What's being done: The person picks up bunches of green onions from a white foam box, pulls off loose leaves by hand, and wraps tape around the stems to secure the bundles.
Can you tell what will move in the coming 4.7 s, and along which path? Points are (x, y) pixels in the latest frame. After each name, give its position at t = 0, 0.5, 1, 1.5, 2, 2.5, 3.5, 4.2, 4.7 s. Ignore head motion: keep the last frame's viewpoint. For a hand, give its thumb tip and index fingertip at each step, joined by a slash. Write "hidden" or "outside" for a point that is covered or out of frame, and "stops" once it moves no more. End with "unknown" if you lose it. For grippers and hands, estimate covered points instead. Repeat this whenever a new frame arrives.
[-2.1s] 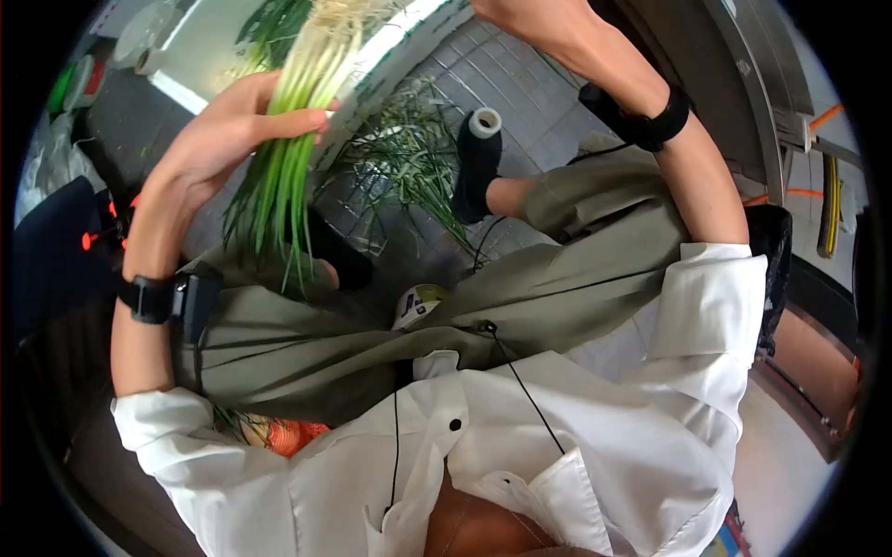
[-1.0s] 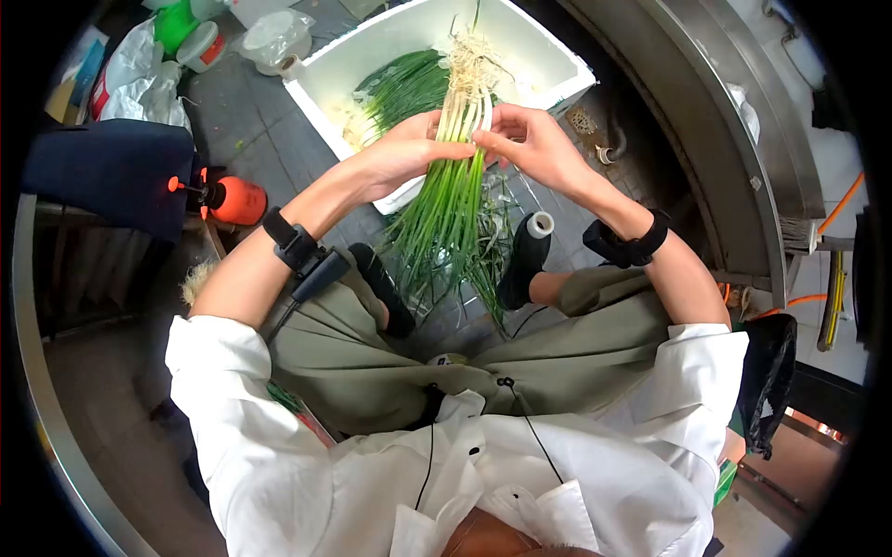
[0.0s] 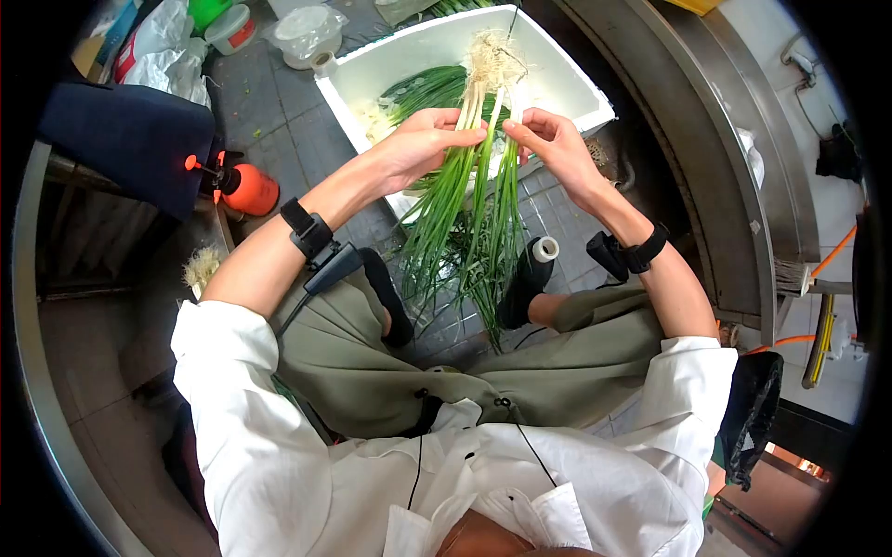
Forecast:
large bunch of green onions: (474, 156) (482, 154) (483, 160) (483, 161) (495, 166) (495, 169) (492, 164) (478, 170) (474, 170)
left hand: (487, 128)/(492, 125) (488, 123)/(498, 125) (487, 126)/(495, 125) (486, 129)/(488, 124) (493, 150)/(499, 133) (486, 147)/(495, 135) (495, 142)/(498, 132) (515, 166)/(516, 143) (496, 143)/(510, 128)
right hand: (506, 123)/(504, 129) (512, 119)/(504, 124) (509, 124)/(505, 116) (507, 141)/(504, 134) (509, 143)/(506, 143) (520, 143)/(516, 146) (523, 136)/(511, 133) (509, 129)/(510, 119) (509, 125)/(523, 103)

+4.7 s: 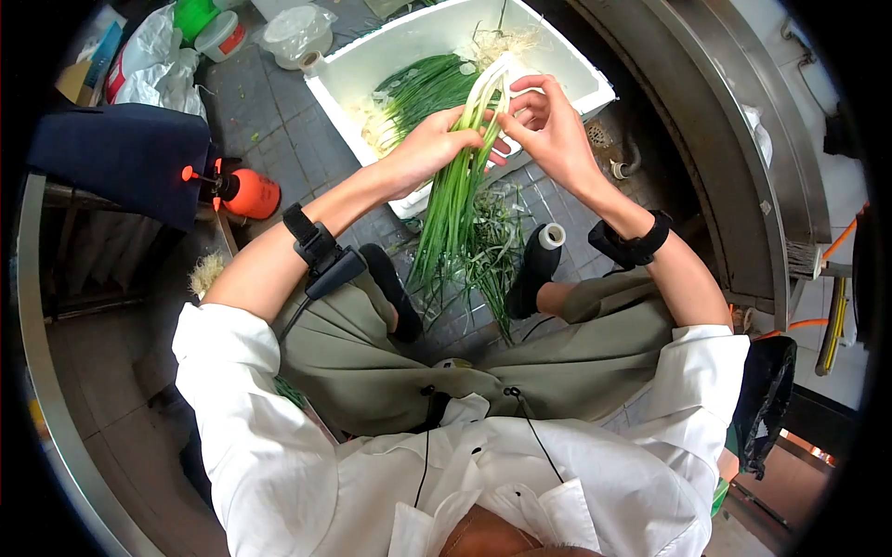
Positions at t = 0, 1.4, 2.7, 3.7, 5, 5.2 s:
large bunch of green onions: (464, 162) (458, 162) (449, 158) (446, 158) (461, 152) (449, 140)
left hand: (484, 133)/(500, 115) (489, 145)/(497, 139) (492, 144)/(491, 136) (483, 142)/(486, 132) (492, 125)/(492, 138) (460, 86)/(484, 110)
right hand: (497, 112)/(511, 88) (561, 88)/(563, 88) (546, 94)/(551, 93) (580, 87)/(583, 88) (568, 117)/(567, 117) (530, 179)/(535, 160)

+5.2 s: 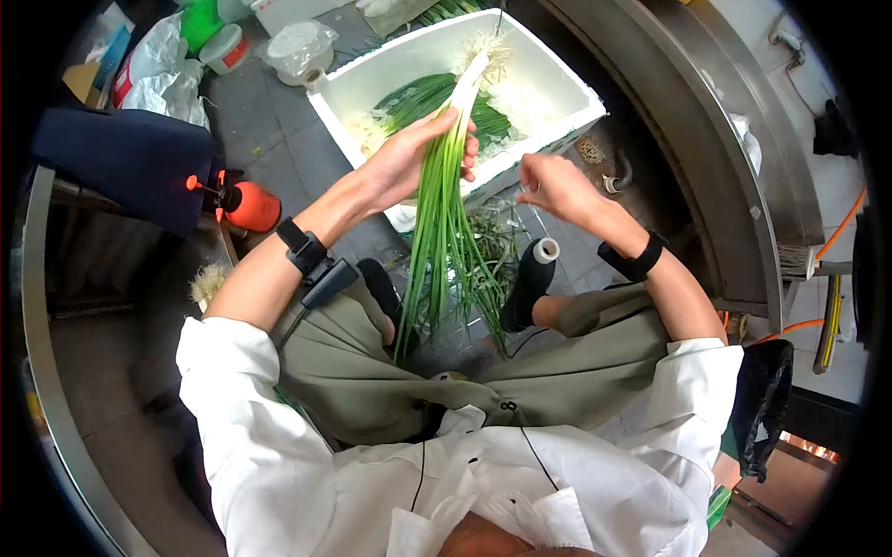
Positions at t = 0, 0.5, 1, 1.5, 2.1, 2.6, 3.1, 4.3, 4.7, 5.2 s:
large bunch of green onions: (445, 156) (455, 164) (481, 171) (486, 168) (488, 163) (487, 167) (485, 169) (477, 164) (462, 160) (457, 160)
left hand: (455, 105)/(477, 127) (462, 107)/(489, 140) (495, 144)/(505, 144) (487, 140)/(496, 139) (482, 148)/(496, 140) (491, 153)/(502, 146) (482, 146)/(496, 147) (488, 137)/(500, 142) (475, 117)/(489, 135) (478, 115)/(482, 128)
right hand: (522, 193)/(527, 175) (504, 131)/(495, 140) (505, 120)/(508, 122) (513, 107)/(517, 110) (506, 136)/(502, 131) (500, 142)/(496, 139) (508, 134)/(501, 132) (507, 144)/(495, 140) (504, 135)/(493, 139) (497, 140)/(488, 142)

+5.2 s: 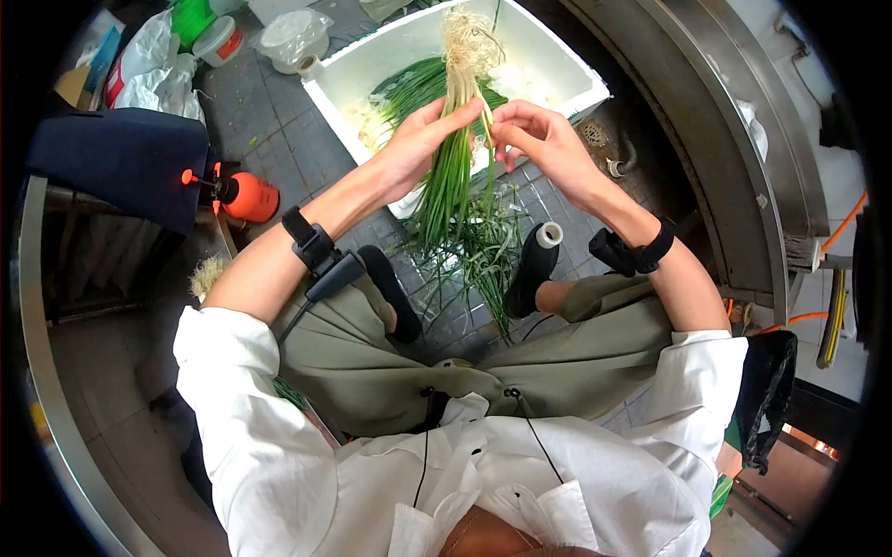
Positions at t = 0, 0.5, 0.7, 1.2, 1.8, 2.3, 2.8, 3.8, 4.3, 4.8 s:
large bunch of green onions: (456, 145) (460, 149) (461, 150) (459, 154) (463, 153) (463, 151) (452, 140) (450, 151) (455, 157) (453, 163)
left hand: (476, 98)/(481, 111) (478, 95)/(493, 132) (476, 94)/(493, 136) (480, 100)/(492, 137) (500, 139)/(490, 152) (495, 132)/(490, 151) (479, 112)/(481, 133) (498, 145)/(490, 135) (487, 141)/(479, 133) (480, 143)/(473, 126)
right hand: (497, 124)/(488, 125) (493, 120)/(480, 122) (498, 119)/(485, 123) (497, 121)/(491, 121) (524, 93)/(526, 92) (528, 96)/(527, 90) (526, 183)/(522, 169) (493, 125)/(507, 119) (541, 85)/(538, 90) (496, 119)/(503, 120)

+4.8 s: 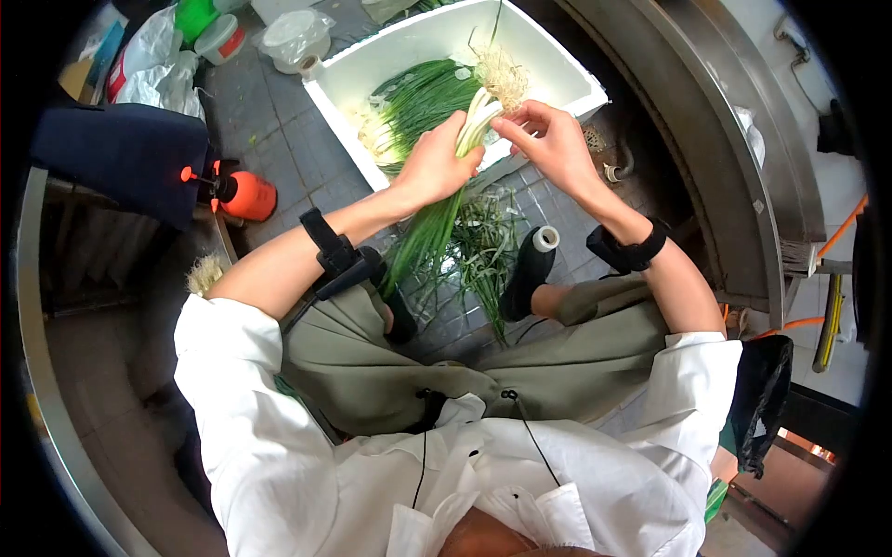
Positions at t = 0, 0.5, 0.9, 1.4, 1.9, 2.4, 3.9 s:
large bunch of green onions: (453, 164) (448, 169) (461, 174) (436, 169) (437, 171) (460, 179) (441, 179)
left hand: (480, 145)/(473, 128) (479, 148)/(475, 133) (507, 156)/(501, 152) (482, 160)/(464, 132) (484, 163)/(467, 134) (501, 173)/(500, 143) (499, 173)/(484, 178)
right hand: (497, 122)/(503, 123) (532, 104)/(538, 99) (557, 102)/(562, 98) (580, 147)/(585, 141) (509, 132)/(509, 109) (524, 144)/(517, 133) (525, 163)/(521, 121)

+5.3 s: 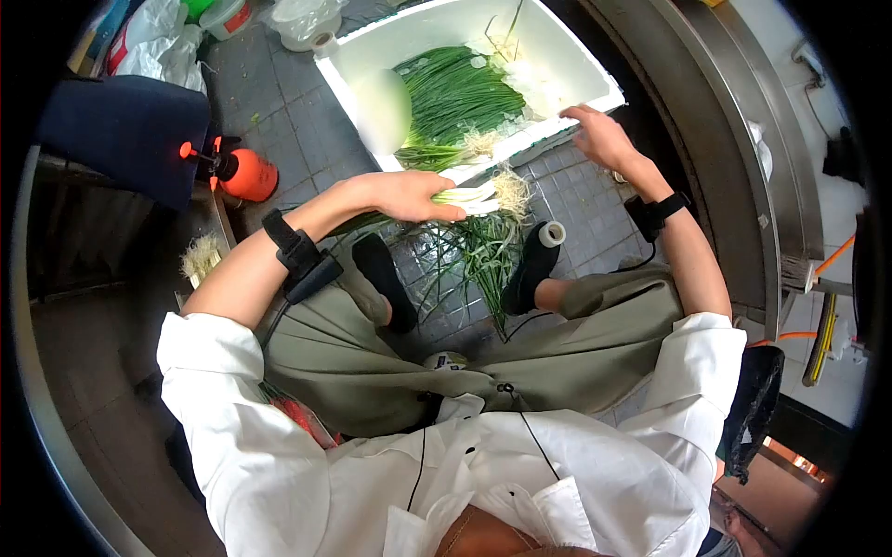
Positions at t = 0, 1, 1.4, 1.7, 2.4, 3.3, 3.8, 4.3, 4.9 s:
large bunch of green onions: (404, 205) (416, 100) (475, 118) (486, 120) (489, 125) (493, 131) (454, 117) (459, 139) (462, 146)
small bunch of green onions: (440, 153) (459, 122) hidden hidden hidden hidden hidden hidden hidden
roll of clear tape: (552, 234) (552, 234) (552, 234) (552, 234) (552, 234) (552, 234) (552, 234) (553, 235) (547, 167)
left hand: (465, 213)/(453, 196) (460, 84)/(460, 77) (527, 119)/(509, 89) (530, 125)/(513, 95) (526, 137)/(523, 97) (535, 150)/(528, 144) (501, 118)/(476, 120) (513, 142)/(511, 123) (515, 148)/(504, 144)
right hand: (576, 139)/(566, 115) (504, 78)/(496, 83) (549, 72)/(534, 75) (559, 70)/(541, 74) (541, 83)/(538, 84) (538, 82)/(519, 93) (573, 189)/(581, 190) (550, 256)/(544, 241) (558, 178)/(586, 172)

